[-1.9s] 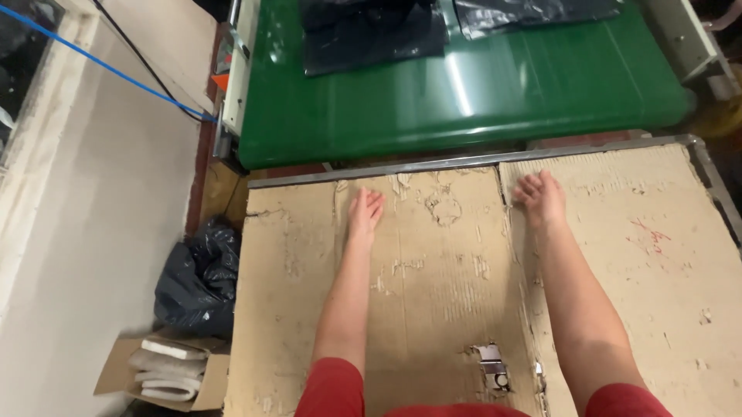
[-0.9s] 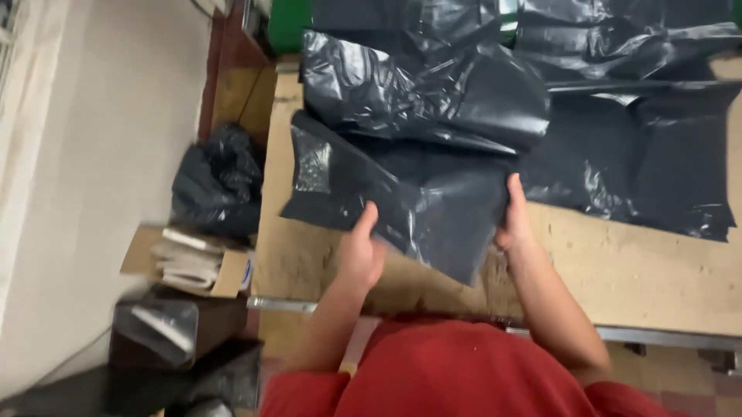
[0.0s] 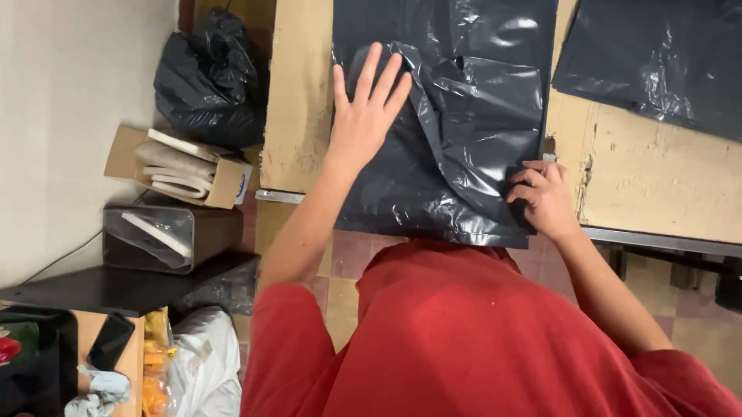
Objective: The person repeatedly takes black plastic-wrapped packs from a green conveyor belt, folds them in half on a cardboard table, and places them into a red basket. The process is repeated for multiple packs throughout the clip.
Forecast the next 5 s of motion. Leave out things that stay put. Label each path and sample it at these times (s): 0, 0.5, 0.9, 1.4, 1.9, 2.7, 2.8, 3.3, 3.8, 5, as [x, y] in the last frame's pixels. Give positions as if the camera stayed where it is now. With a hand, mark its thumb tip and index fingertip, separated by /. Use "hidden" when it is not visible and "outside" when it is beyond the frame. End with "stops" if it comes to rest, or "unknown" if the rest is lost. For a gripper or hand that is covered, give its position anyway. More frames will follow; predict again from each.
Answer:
black plastic bag pack: [441, 118] [435, 125] [434, 127] [433, 118] [435, 109] [449, 28] [454, 24] [453, 30] [443, 69] [442, 32]
left hand: [372, 94]/[407, 74] [413, 167]/[412, 167] [358, 192]/[366, 199] [354, 189]/[339, 173] [451, 177]/[446, 134] [412, 30]/[383, 3] [417, 28]/outside [395, 95]/[355, 73] [382, 134]/[381, 105] outside
right hand: [531, 193]/[512, 201] [534, 40]/[542, 60] [520, 124]/[551, 73] [516, 211]/[517, 208] [513, 151]/[536, 144] [532, 33]/[535, 36] [538, 32]/[542, 34] [524, 114]/[548, 114] [502, 131]/[525, 84] outside

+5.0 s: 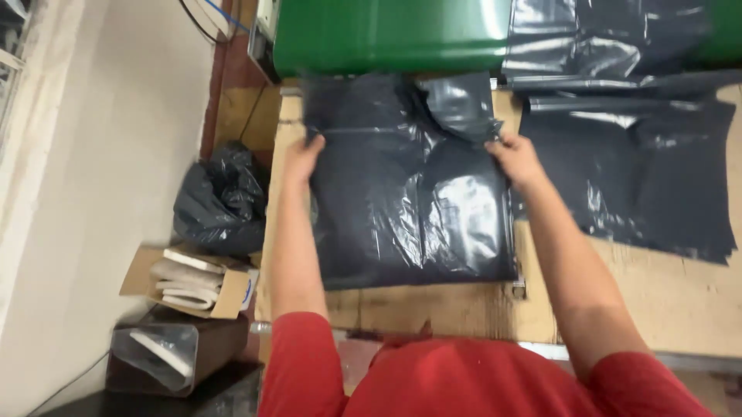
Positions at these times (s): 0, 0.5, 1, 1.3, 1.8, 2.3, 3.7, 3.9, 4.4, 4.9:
black plastic bag pack: [408, 185] [419, 176] [418, 173] [418, 222] [422, 234] [417, 231] [376, 243] stops
black plastic bag pack: [624, 130] [624, 130] [624, 130] [624, 130] [624, 130] [624, 130] [614, 147] [616, 124] [612, 112] [625, 149]
left hand: [329, 139]/[317, 142] [359, 150]/[343, 137] [407, 154]/[419, 146] [311, 164]/[339, 173] [393, 203]/[381, 182] [371, 292]/[356, 258] [514, 192]/[515, 183] [527, 190]/[537, 185] [548, 190]/[549, 193] [533, 176]/[536, 177]
right hand: [484, 149]/[484, 148] [482, 135]/[506, 125] [458, 97]/[466, 91] [496, 223]/[493, 218] [439, 217]/[436, 196] [447, 230]/[464, 194] [712, 224]/[739, 232] [689, 212]/[726, 226] [714, 189]/outside [732, 202]/outside

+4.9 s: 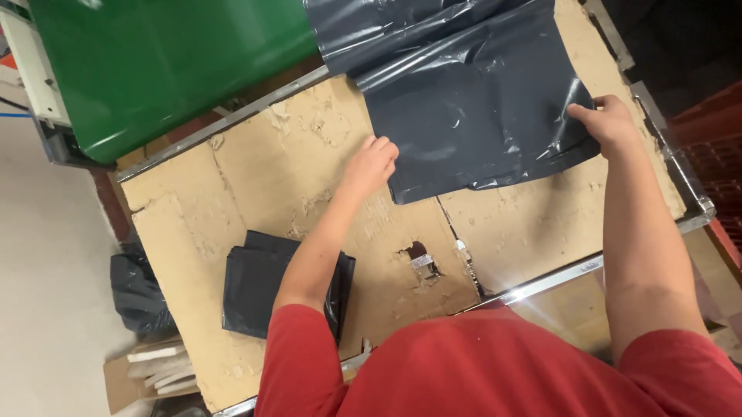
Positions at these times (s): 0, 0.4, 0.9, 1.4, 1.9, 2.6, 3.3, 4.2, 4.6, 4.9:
black plastic bag pack: [464, 87] [454, 63] [475, 148] [479, 233] [445, 169] [445, 148] [464, 209] [505, 222] [529, 212] [531, 209]
left hand: [387, 159]/[390, 159] [402, 183]/[403, 133] [422, 261]/[444, 251] [482, 358]/[482, 323] [348, 141]/[342, 148] [447, 147]/[445, 141] [371, 201]/[367, 193] [498, 277]/[495, 272] [477, 188]/[461, 195] [475, 184]/[458, 186]
right hand: [570, 107]/[588, 104] [572, 54]/[597, 17] [700, 219]/[681, 186] outside/[721, 221] [498, 62]/[507, 54] [486, 55]/[493, 32] [588, 201]/[552, 202] [481, 310]/[474, 287] [559, 255]/[544, 251] [569, 249]/[549, 250]

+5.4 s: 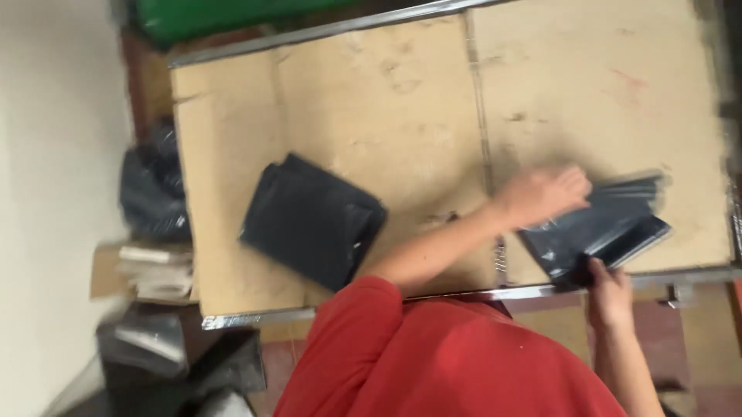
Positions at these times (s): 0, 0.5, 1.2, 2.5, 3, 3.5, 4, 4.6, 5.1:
black plastic bag pack: [313, 222] [308, 224] [300, 223] [479, 232] outside hidden hidden hidden hidden
black plastic bag pack: [594, 229] [499, 212] [418, 241] [504, 258] outside hidden hidden hidden hidden
black plastic bag pack: hidden hidden hidden outside outside [388, 80] [306, 130] [266, 182] [262, 236]
left hand: [589, 206]/[575, 189] [293, 187]/[270, 168] [265, 215]/[252, 211] [503, 250]/[507, 228] [473, 198]/[475, 195] [382, 210]/[377, 207] [349, 256]/[343, 248] [346, 271]/[342, 263] [241, 270]/[279, 249]
right hand: [592, 258]/[590, 256] [541, 211]/[543, 207] [446, 248]/[446, 232] [521, 256]/[527, 225] outside outside [394, 125]/[399, 121] [352, 197]/[367, 165] [366, 200]/[376, 189]

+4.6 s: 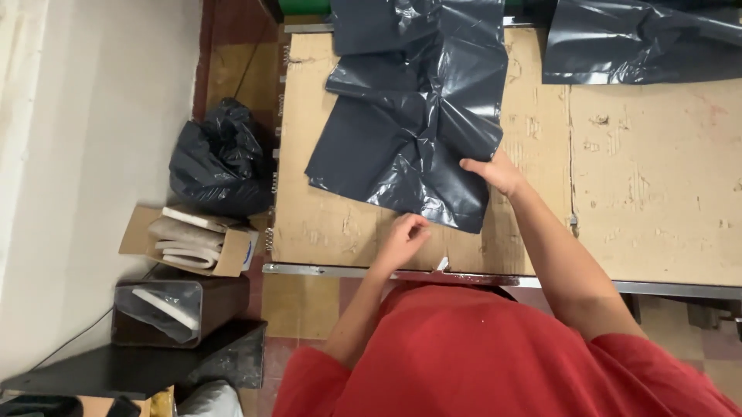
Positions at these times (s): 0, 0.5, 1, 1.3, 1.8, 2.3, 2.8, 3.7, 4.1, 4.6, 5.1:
black plastic bag pack: [415, 114] [423, 145] [432, 206] [465, 112] [440, 90] [431, 92] [427, 101] [430, 151] [428, 156] [437, 164] [391, 169]
left hand: [430, 235]/[427, 227] [336, 213]/[369, 204] unknown
right hand: [454, 162]/[468, 140] [481, 157]/[484, 155] [623, 274]/[607, 256] [548, 108]/[550, 107] [507, 72]/[509, 72] [501, 33]/[518, 35] [499, 56]/[504, 46] [420, 135]/[429, 103] [413, 216]/[414, 168] [464, 196]/[456, 200] [647, 125]/[652, 123]

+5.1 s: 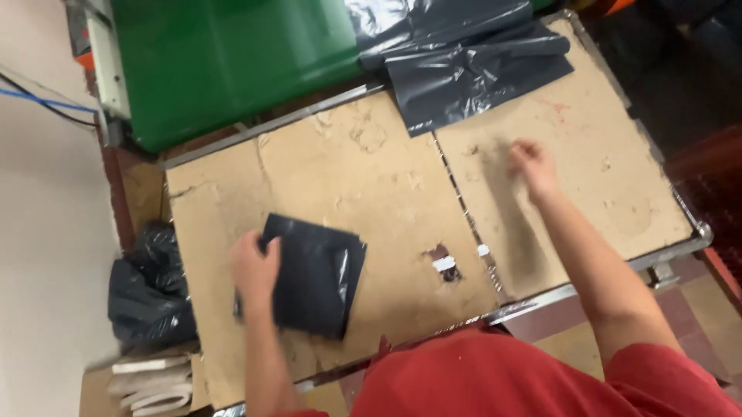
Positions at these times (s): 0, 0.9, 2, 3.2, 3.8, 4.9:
black plastic bag pack: [464, 58] [453, 46] [452, 94] [539, 263] [466, 152] [470, 188]
left hand: [277, 242]/[261, 234] [409, 86]/[383, 94] [514, 225]/[502, 227] [445, 341]/[475, 302] [391, 146]/[384, 137] [370, 138]/[400, 141]
right hand: [508, 151]/[513, 145] [558, 58]/[566, 58] [530, 94]/[543, 64] unknown

